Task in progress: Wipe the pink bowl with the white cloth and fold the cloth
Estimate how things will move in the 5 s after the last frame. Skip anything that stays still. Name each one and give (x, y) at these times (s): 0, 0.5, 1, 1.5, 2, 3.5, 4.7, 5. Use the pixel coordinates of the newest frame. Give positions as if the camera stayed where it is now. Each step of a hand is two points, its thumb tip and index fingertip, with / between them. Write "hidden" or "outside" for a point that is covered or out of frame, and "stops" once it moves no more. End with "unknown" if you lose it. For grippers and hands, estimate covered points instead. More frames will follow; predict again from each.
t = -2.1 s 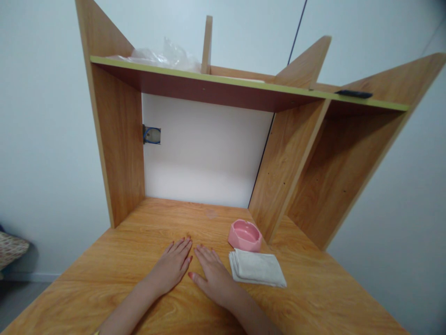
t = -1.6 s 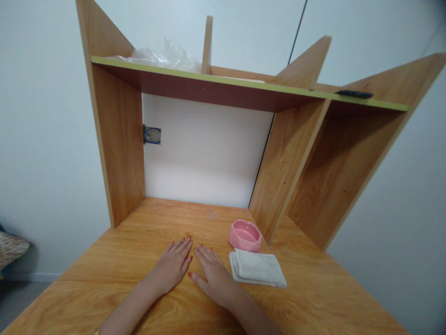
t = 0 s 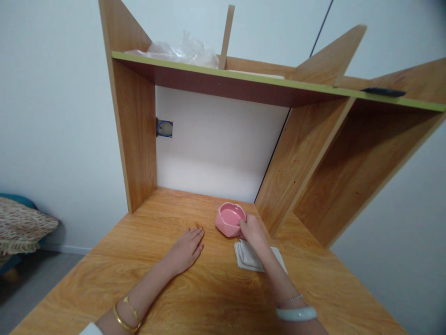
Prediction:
pink bowl: (230, 220) (170, 219) stops
white cloth: (255, 259) (255, 259) (255, 259) (244, 253) (224, 231) (154, 249) stops
left hand: (205, 249)/(208, 237) (211, 266)/(218, 251) (210, 265)/(216, 250) (208, 266)/(218, 251) (220, 288)/(226, 257) (220, 281)/(229, 260) (225, 284)/(230, 259) (224, 284)/(230, 259)
right hand: (242, 220)/(238, 223) (184, 217)/(181, 222) (176, 216)/(174, 221) (249, 256)/(245, 242) (233, 238)/(230, 237) (183, 233)/(187, 229) (219, 242)/(218, 230) (219, 243)/(218, 231)

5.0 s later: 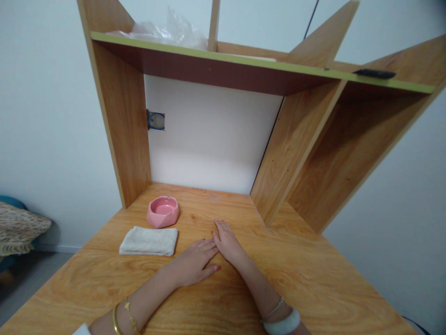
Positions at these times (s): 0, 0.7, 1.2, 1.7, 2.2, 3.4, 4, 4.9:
pink bowl: (163, 212) (163, 212) (163, 212) (167, 211) hidden (194, 227) (204, 231) (204, 224)
white cloth: (149, 241) (149, 241) (171, 237) (222, 231) (216, 233) (250, 256) stops
left hand: (220, 271)/(225, 247) (215, 269)/(223, 251) (222, 268)/(231, 259) (164, 203)/(157, 194) unknown
right hand: (215, 233)/(214, 222) (183, 233)/(181, 226) (191, 228)/(189, 224) (236, 217)/(238, 225) (228, 227)/(228, 225) (211, 212)/(210, 215) (214, 229)/(214, 219) (220, 222)/(216, 219)

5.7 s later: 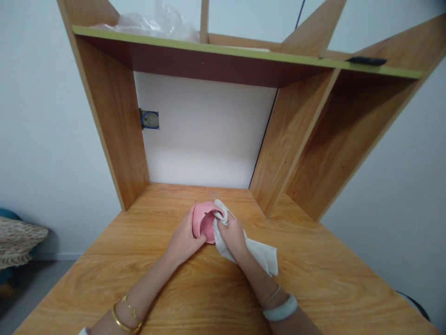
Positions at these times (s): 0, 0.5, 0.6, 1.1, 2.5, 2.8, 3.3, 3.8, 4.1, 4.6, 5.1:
pink bowl: (206, 221) (212, 229) (212, 225) (213, 227) (214, 225) (213, 223) (211, 222) (212, 222) (211, 225) (214, 220) (202, 221)
left hand: (203, 234)/(195, 204) (200, 233)/(198, 202) (203, 228)/(193, 200) (200, 233)/(200, 207) (201, 229)/(197, 202) (197, 234)/(197, 203) (200, 231)/(194, 205) (206, 231)/(193, 205) (198, 231)/(197, 205) (209, 235)/(195, 205) (200, 225)/(192, 211)

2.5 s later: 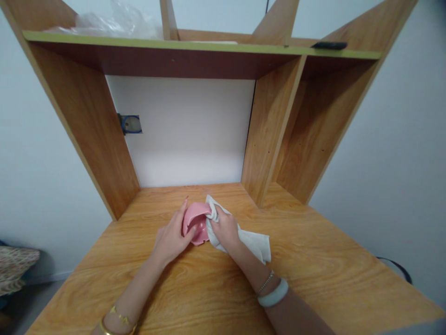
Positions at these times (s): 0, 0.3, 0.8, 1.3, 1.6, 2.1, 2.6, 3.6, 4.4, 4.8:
pink bowl: (197, 222) (197, 221) (195, 220) (195, 220) (195, 222) (196, 218) (184, 220) (169, 210) (237, 206) (234, 206)
white cloth: (244, 240) (244, 239) (243, 240) (243, 239) (244, 239) (244, 240) (246, 240) (214, 265) stops
left hand: (193, 228)/(187, 202) (190, 233)/(187, 203) (193, 230)/(185, 206) (199, 229)/(184, 205) (191, 231)/(187, 205) (202, 232)/(185, 205) (192, 224)/(184, 211) (180, 213)/(177, 213) (186, 221)/(192, 223) (194, 225)/(197, 226)
right hand: (210, 217)/(211, 206) (211, 218)/(211, 206) (212, 215)/(210, 206) (212, 215)/(210, 205) (210, 217)/(210, 204) (215, 214)/(213, 210) (213, 212)/(212, 207) (200, 206)/(198, 209) (255, 207)/(250, 205) (252, 209)/(251, 205)

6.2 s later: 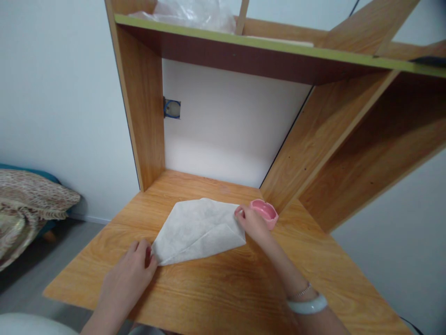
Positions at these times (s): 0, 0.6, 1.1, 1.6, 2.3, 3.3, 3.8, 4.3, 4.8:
white cloth: (199, 230) (199, 233) (223, 279) (224, 260) (224, 253) (215, 253) (218, 246) (214, 242) (183, 248)
left hand: (151, 254)/(150, 258) (145, 261)/(152, 257) (158, 315)/(160, 324) (180, 239)/(178, 244) (174, 276)/(183, 272) (166, 259)/(170, 259) (195, 246)/(201, 237) (212, 251)/(213, 247) (154, 253)/(157, 246)
right hand: (238, 216)/(237, 214) (232, 244)/(235, 247) (292, 303)/(290, 304) (263, 242)/(270, 249) (280, 278)/(266, 269) (272, 262)/(268, 265) (257, 236)/(260, 241) (248, 227)/(254, 229) (163, 231)/(169, 232)

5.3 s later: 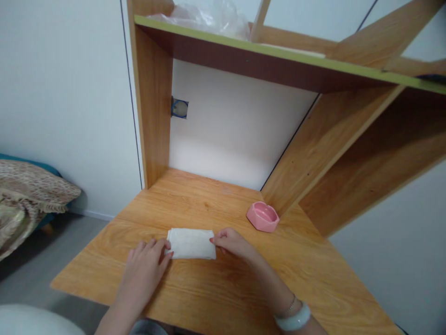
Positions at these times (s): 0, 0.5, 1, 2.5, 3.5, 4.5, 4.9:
white cloth: (192, 244) (269, 241) (277, 242) stops
left hand: (168, 251)/(169, 251) (175, 246)/(173, 250) (190, 225)/(189, 227) (211, 228)/(211, 214) (211, 228)/(211, 215) unknown
right hand: (212, 240)/(222, 250) (283, 243)/(297, 256) (237, 227)/(235, 221) (215, 235)/(217, 219) stops

